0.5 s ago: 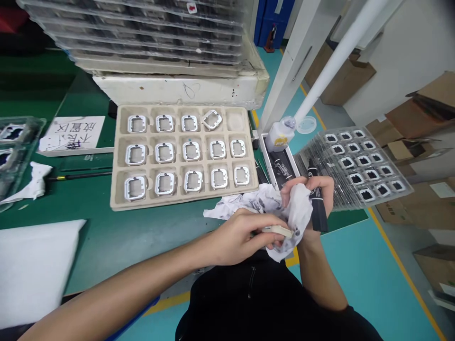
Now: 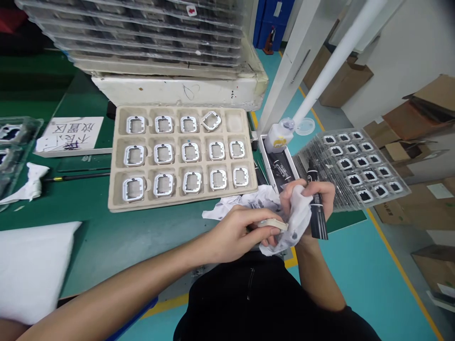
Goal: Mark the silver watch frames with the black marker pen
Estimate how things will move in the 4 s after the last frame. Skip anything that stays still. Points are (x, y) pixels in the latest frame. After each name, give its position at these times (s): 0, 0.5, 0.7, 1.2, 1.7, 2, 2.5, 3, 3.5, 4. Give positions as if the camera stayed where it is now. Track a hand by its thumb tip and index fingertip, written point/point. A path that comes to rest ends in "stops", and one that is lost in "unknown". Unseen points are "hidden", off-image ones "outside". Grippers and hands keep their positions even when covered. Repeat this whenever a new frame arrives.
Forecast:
black marker pen: (317, 207) (307, 212) (303, 214) (301, 225) (327, 205) (325, 201) (314, 203) (305, 205) (291, 207) (281, 219)
stained white cloth: (282, 216) (274, 217) (271, 218) (272, 223) (296, 224) (295, 220) (309, 218) (273, 214) (253, 210) (250, 210)
silver watch frame: (274, 225) (257, 196) (255, 197) (256, 198) (250, 192) (249, 193) (251, 194) (240, 183) (224, 171) (214, 144)
left hand: (282, 232)/(288, 231) (268, 201)/(268, 205) (264, 199)/(263, 206) (261, 202)/(262, 209) (267, 193)/(256, 198) (267, 192)/(256, 198) (267, 194)/(257, 198) (251, 179)/(247, 186) (232, 160)/(231, 172) (224, 144)/(222, 150)

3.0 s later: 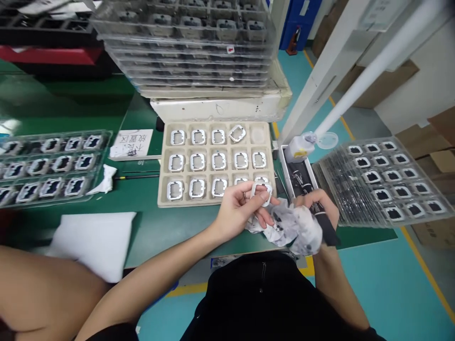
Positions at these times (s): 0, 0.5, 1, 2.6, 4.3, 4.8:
black marker pen: (321, 220) (307, 218) (297, 229) hidden hidden (300, 221)
stained white cloth: (290, 225) (272, 220) stops
silver watch frame: (261, 193) (247, 181) (240, 157) (229, 127) (259, 130) (259, 130)
left hand: (272, 193)/(267, 197) (256, 174)/(253, 182) (249, 160)/(246, 163) (240, 140)/(239, 132) (217, 197)/(225, 201) (221, 199)/(228, 201)
right hand: (298, 207)/(306, 210) (292, 213)/(290, 209) (291, 229)/(281, 221) unknown

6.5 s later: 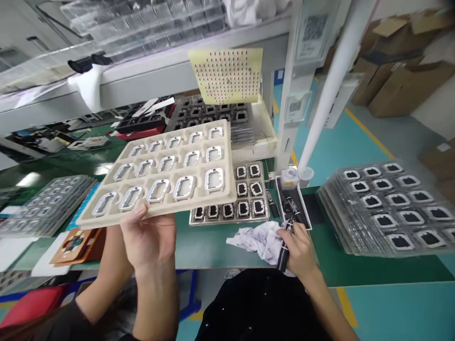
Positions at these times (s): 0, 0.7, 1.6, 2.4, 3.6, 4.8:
black marker pen: (286, 246) (286, 243) (292, 239) (275, 239) (250, 198) (247, 199)
silver watch frame: (216, 133) hidden (238, 108) (238, 108) hidden hidden
beige tray of watch frames: (165, 169) (204, 122) (206, 112) (206, 112) hidden hidden
silver watch frame: (198, 214) (198, 214) (198, 214) (197, 212) (228, 190) (229, 192)
left hand: (149, 202)/(148, 205) (197, 119)/(204, 134) (196, 160)/(197, 164) (202, 212)/(196, 211) (235, 189)/(235, 189) (235, 191)/(234, 191)
right hand: (280, 240)/(276, 233) (281, 238)/(277, 230) (281, 234)/(279, 225) (267, 238)/(264, 227) (234, 194)/(240, 191) (233, 198)/(234, 192)

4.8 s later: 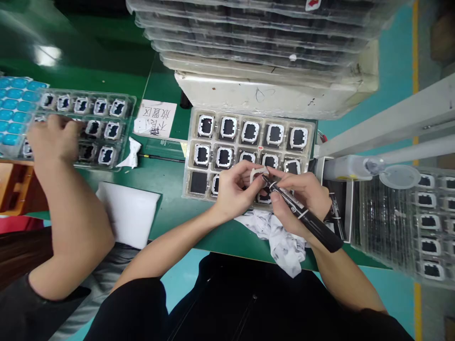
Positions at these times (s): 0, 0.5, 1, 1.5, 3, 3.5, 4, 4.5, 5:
black marker pen: (303, 214) (299, 217) (298, 217) (313, 212) (300, 216) (297, 217) (298, 217) (303, 218) (304, 217)
left hand: (269, 177)/(265, 174) (265, 178)/(265, 173) (265, 180)/(267, 173) (266, 175)/(262, 169) (261, 181)/(264, 173) (262, 182)/(264, 173) (265, 181)/(264, 175) (267, 180)/(265, 176) (273, 179)/(267, 176)
right hand: (270, 195)/(277, 188) (268, 199)/(275, 196) (268, 197)/(271, 198) (277, 191)/(284, 184) (267, 192)/(274, 195) (267, 192)/(273, 200) (267, 191)/(274, 198) (270, 191)/(278, 200) (272, 191)/(280, 199)

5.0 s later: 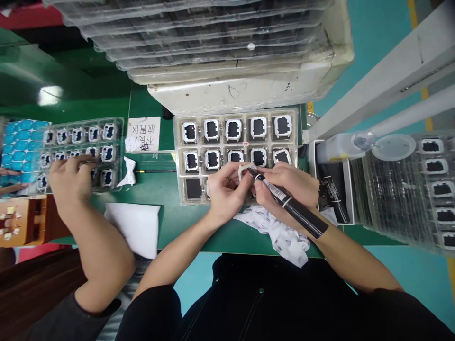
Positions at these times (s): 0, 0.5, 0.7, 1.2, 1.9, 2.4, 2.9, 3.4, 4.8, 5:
black marker pen: (291, 206) (290, 205) (290, 205) (291, 204) (290, 203) (298, 204) (301, 202) (293, 214) (289, 209) (290, 208)
left hand: (258, 172)/(254, 170) (255, 173)/(253, 169) (253, 174)/(252, 169) (254, 174)/(254, 170) (255, 175)/(255, 170) (257, 173)/(256, 174) (251, 170)/(248, 166) (252, 175)/(250, 166) stops
right hand: (258, 184)/(264, 192) (255, 183)/(263, 191) (256, 183)/(263, 191) (257, 182)/(263, 191) (257, 182)/(263, 191) (261, 185)/(267, 188) (273, 196)/(273, 172) (259, 195)/(265, 192) (255, 187)/(256, 185) (255, 186)/(256, 185)

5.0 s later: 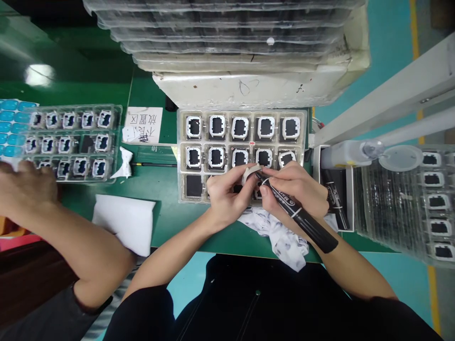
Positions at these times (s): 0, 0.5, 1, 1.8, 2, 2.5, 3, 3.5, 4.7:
black marker pen: (299, 214) (297, 212) (297, 211) (302, 214) (301, 213) (303, 213) (305, 222) (301, 226) (294, 212)
left hand: (254, 178)/(258, 168) (255, 178)/(258, 169) (255, 179)/(259, 170) (260, 177)/(259, 173) (258, 179)/(257, 172) (267, 172)/(262, 170) (263, 174)/(262, 164) stops

